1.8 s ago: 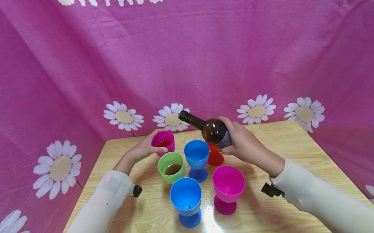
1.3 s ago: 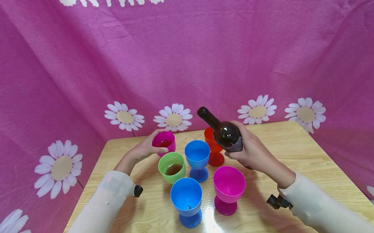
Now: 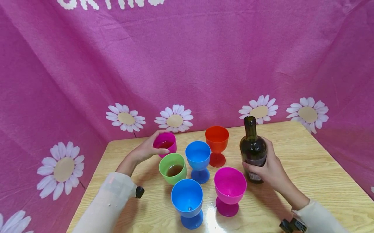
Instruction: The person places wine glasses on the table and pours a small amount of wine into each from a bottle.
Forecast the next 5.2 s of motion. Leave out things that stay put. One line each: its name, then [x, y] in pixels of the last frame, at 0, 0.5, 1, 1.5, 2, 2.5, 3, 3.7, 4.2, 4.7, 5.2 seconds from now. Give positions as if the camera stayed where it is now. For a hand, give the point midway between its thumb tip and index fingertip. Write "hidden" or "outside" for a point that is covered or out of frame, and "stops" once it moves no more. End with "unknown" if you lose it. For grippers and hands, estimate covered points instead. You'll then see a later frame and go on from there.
dark green wine bottle: [254, 153] [253, 156] [255, 156] [255, 155] [255, 155] [255, 154] [255, 154] [254, 154] [254, 154] [259, 153] [263, 151]
left hand: [172, 140] [172, 140] [172, 140] [173, 139] [189, 125] [214, 132] [217, 134] stops
right hand: [251, 148] [251, 151] [252, 150] [253, 151] [252, 151] [253, 151] [252, 151] [251, 150] [251, 150] [255, 149] [258, 149]

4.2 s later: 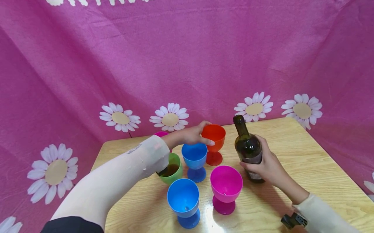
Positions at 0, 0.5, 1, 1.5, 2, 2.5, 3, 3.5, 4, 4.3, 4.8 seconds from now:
dark green wine bottle: [250, 151] [254, 150] [258, 148] [261, 149] [263, 150] [263, 149] [264, 148] [264, 144] stops
right hand: [246, 148] [250, 147] [254, 147] [256, 148] [258, 149] [259, 148] [261, 147] [263, 144] stops

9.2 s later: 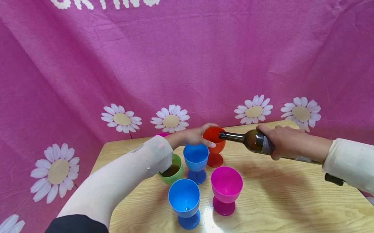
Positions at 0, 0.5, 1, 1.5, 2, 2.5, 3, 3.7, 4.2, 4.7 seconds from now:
dark green wine bottle: [264, 143] [264, 143] [264, 143] [264, 143] [264, 144] [263, 147] [262, 151] [257, 150] [251, 151] [245, 151]

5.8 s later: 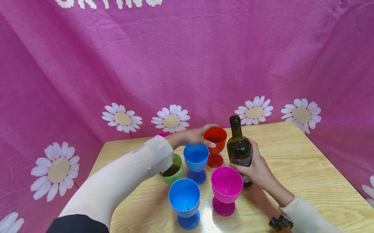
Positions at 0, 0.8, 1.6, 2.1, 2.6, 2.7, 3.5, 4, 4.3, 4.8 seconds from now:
dark green wine bottle: [240, 153] [239, 154] [238, 155] [237, 154] [237, 154] [236, 154] [240, 157] [244, 162] stops
left hand: [217, 135] [212, 130] [197, 147] [197, 149] stops
right hand: [238, 149] [237, 151] [235, 151] [235, 151] [234, 151] [233, 151] [236, 154] [241, 160] stops

